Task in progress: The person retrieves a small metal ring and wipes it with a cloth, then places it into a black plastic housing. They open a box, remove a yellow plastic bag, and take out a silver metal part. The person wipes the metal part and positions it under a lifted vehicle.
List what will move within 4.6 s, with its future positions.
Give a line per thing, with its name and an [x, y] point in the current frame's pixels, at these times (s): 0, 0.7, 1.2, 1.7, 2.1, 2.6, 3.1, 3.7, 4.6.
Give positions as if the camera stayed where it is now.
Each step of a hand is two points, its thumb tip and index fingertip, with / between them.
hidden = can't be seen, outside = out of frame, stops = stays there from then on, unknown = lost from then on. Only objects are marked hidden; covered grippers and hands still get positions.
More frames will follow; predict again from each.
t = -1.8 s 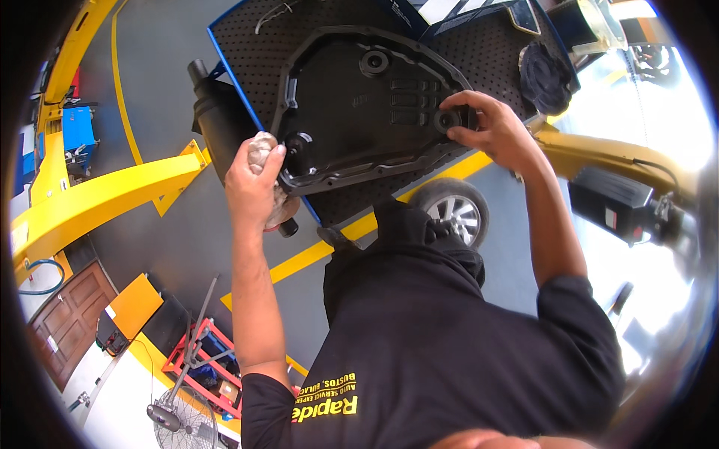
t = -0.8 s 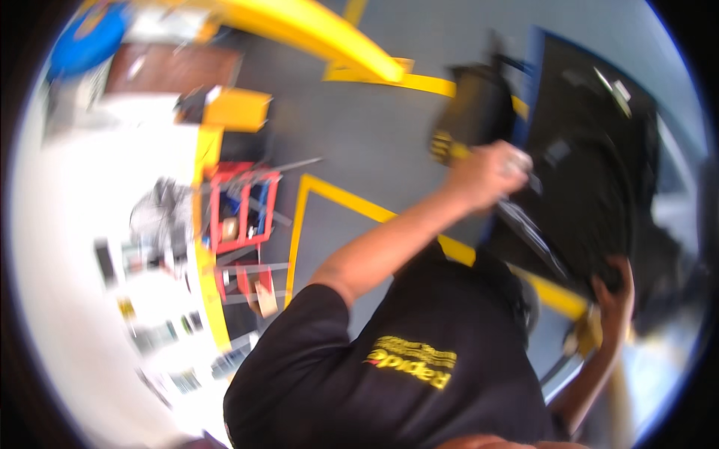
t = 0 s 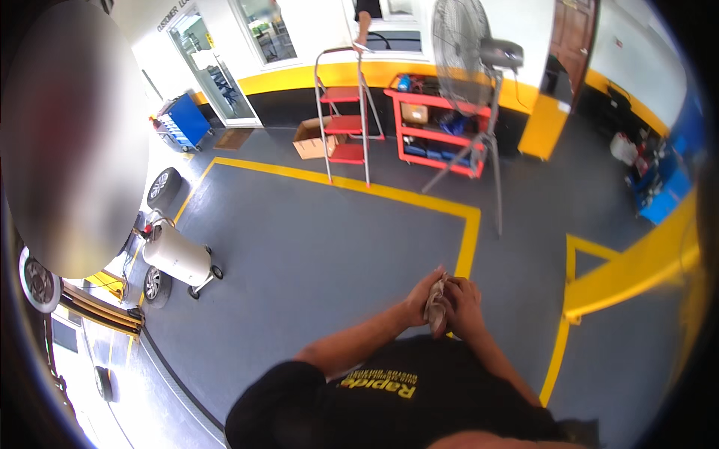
stained beige rag: [437, 305] [309, 195] [305, 146] [319, 128] [349, 195] [409, 358] hidden hidden hidden
silver sealant tube: hidden [360, 45] [359, 41] [307, 115] [327, 187] [341, 390] hidden hidden hidden
left hand: [443, 266]/[460, 282] [296, 187]/[302, 186] [290, 147]/[295, 147] [305, 119]/[305, 126] [330, 200]/[331, 203] [408, 395]/[405, 393] unknown
right hand: [443, 303]/[448, 282] [368, 56]/[377, 47] [365, 46]/[368, 43] [316, 115]/[316, 122] [326, 182]/[337, 191] [338, 389]/[346, 386] outside unknown

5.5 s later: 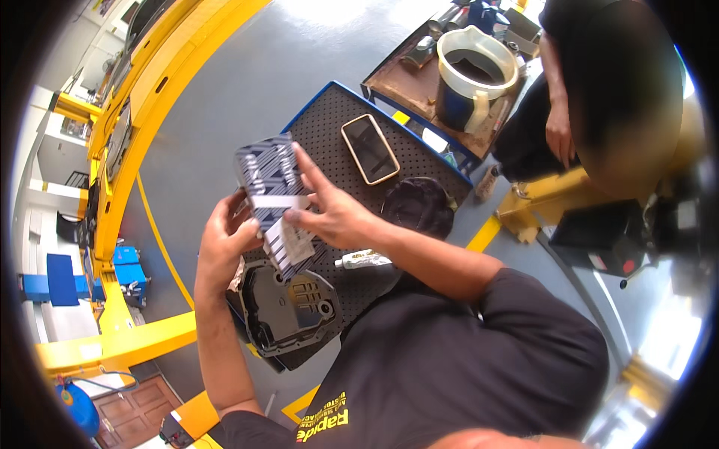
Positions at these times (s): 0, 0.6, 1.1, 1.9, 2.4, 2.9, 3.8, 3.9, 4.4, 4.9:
navy and white AT filter box: [275, 204] [243, 221] [229, 208] [279, 175] [296, 180] [348, 169] [290, 175] [282, 179] [273, 189] [282, 187]
yellow plastic bag: hidden hidden hidden [282, 174] [319, 186] hidden hidden hidden [348, 187] [367, 183]
silver metal transmission filter: hidden hidden hidden hidden hidden hidden hidden hidden [343, 189] [368, 186]
left hand: [255, 219]/[248, 192] [223, 241]/[219, 210] [225, 223]/[217, 216] [254, 183]/[255, 176] [290, 193]/[308, 178] [397, 215]/[399, 194] [237, 199]/[241, 188] [226, 199]/[228, 187] [223, 207]/[231, 204] [234, 201]/[238, 192]
right hand: [287, 215]/[301, 141] [254, 233]/[240, 170] [245, 206]/[241, 152] [323, 133]/[319, 98] [360, 177]/[340, 178] [417, 162]/[415, 155] [343, 190]/[334, 173] [340, 193]/[335, 185] [379, 163]/[371, 161] [380, 175]/[385, 155]

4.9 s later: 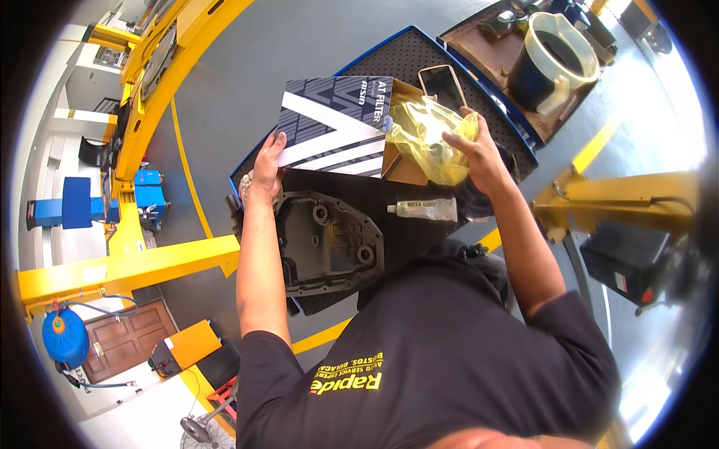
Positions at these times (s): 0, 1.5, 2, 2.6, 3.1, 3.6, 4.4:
navy and white AT filter box: [335, 126] [319, 134] [330, 137] stops
yellow plastic bag: [433, 137] [439, 115] [408, 120] [388, 119] [314, 120] [422, 221] [518, 202]
silver metal transmission filter: [433, 140] [456, 125] [423, 130] [412, 122] [333, 143] [423, 227] [535, 180]
left hand: [281, 131]/[285, 124] [394, 193]/[401, 180] [333, 124]/[346, 110] [424, 205]/[393, 110] [188, 84]/[212, 75] [366, 277]/[331, 270] [491, 217]/[488, 182]
right hand: [450, 131]/[455, 113] [505, 123]/[487, 111] [479, 120]/[457, 114] [464, 78]/[437, 77] [368, 41]/[389, 20] [489, 211]/[513, 199] [569, 125]/[552, 105]

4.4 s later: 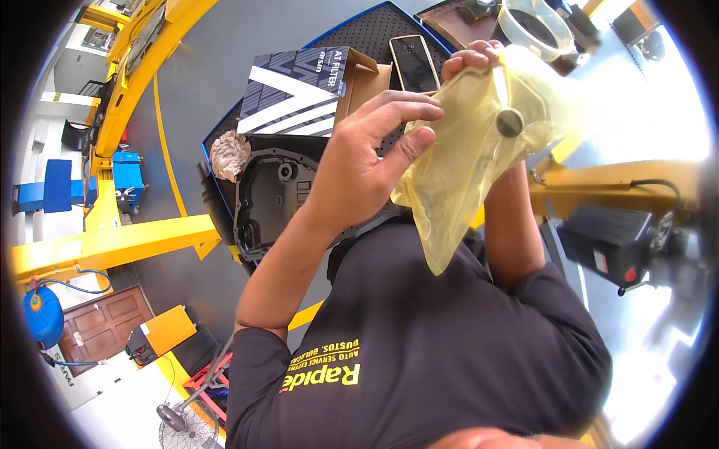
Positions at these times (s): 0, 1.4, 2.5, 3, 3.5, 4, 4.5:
yellow plastic bag: [477, 146] [321, 274] [394, 263] [384, 259] [393, 256] [385, 260] [356, 243]
silver metal transmission filter: [494, 123] [335, 271] [400, 265] [385, 262] [402, 261] [397, 264] [377, 238]
left hand: [439, 142]/[437, 113] [311, 253]/[297, 249] [372, 314]/[374, 274] [350, 320]/[334, 292] [359, 331]/[361, 292] [360, 314]/[344, 268] [334, 152]/[341, 168]
right hand: [527, 69]/[506, 48] [337, 225]/[338, 225] [479, 274]/[498, 236] [501, 263]/[513, 225] [502, 323]/[515, 269] [494, 284]/[519, 254] [504, 245]/[496, 163]

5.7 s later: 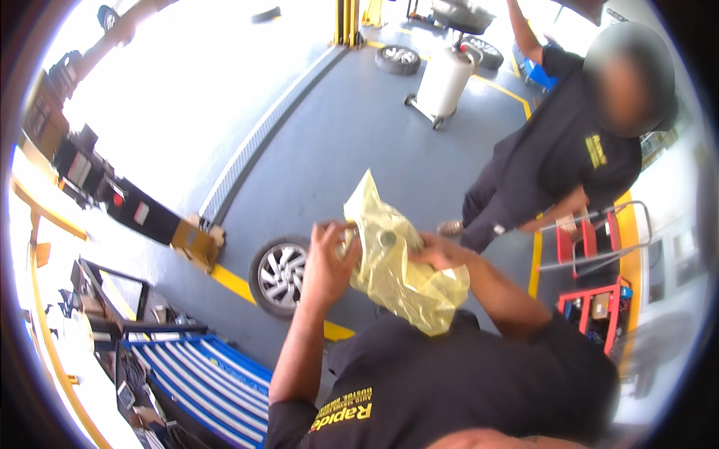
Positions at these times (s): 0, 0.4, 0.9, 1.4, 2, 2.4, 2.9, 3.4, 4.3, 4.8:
yellow plastic bag: [402, 264] [399, 270] [367, 288] [380, 283] [407, 291] [408, 291] [354, 343] [300, 401] [269, 423] [281, 420]
silver metal transmission filter: [393, 258] [393, 262] [359, 282] [369, 280] [396, 291] [390, 291] [321, 337] [277, 382] [248, 400] [246, 402]
left hand: [357, 241]/[350, 225] [367, 250]/[361, 249] [327, 267]/[334, 265] [342, 289]/[339, 277] [368, 271]/[371, 264] [388, 314]/[389, 307] [321, 354]/[325, 338] [277, 396]/[283, 383] [251, 416]/[241, 395] [252, 423]/[234, 399]
right hand: [398, 249]/[385, 245] [401, 258]/[385, 256] [369, 266]/[353, 271] [386, 260]/[370, 274] [400, 269]/[386, 286] [403, 266]/[398, 276] [343, 302]/[332, 291] [282, 383]/[270, 381] [229, 386]/[230, 380] [263, 388]/[269, 385]

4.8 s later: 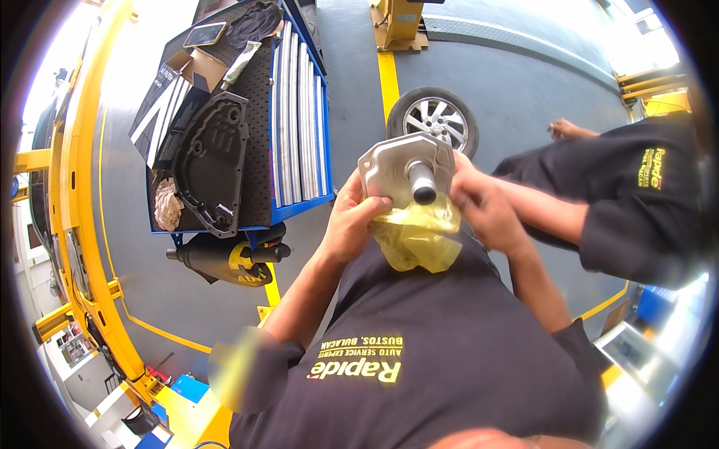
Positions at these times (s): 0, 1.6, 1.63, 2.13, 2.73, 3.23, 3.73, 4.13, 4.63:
yellow plastic bag: [416, 233] [363, 334] [362, 334] [249, 279] [233, 306] [254, 310] [260, 293] [237, 289] [170, 189]
silver metal transmission filter: [407, 177] [362, 250] [364, 246] [338, 320] [286, 318] [301, 325] [303, 322] [283, 307] [242, 284]
left hand: [387, 201]/[391, 158] [348, 354]/[323, 291] [344, 353]/[317, 292] [267, 311]/[209, 276] [203, 312]/[207, 305] [243, 316]/[244, 314] [261, 306]/[258, 298] [233, 299]/[231, 286] [157, 190]/[159, 180]
right hand: [449, 193]/[451, 196] [383, 236]/[394, 199] [388, 228]/[398, 189] [335, 321]/[312, 268] [290, 333]/[270, 284] [308, 336]/[289, 301] [305, 329]/[300, 306] [280, 311]/[263, 272] [235, 282]/[240, 255]

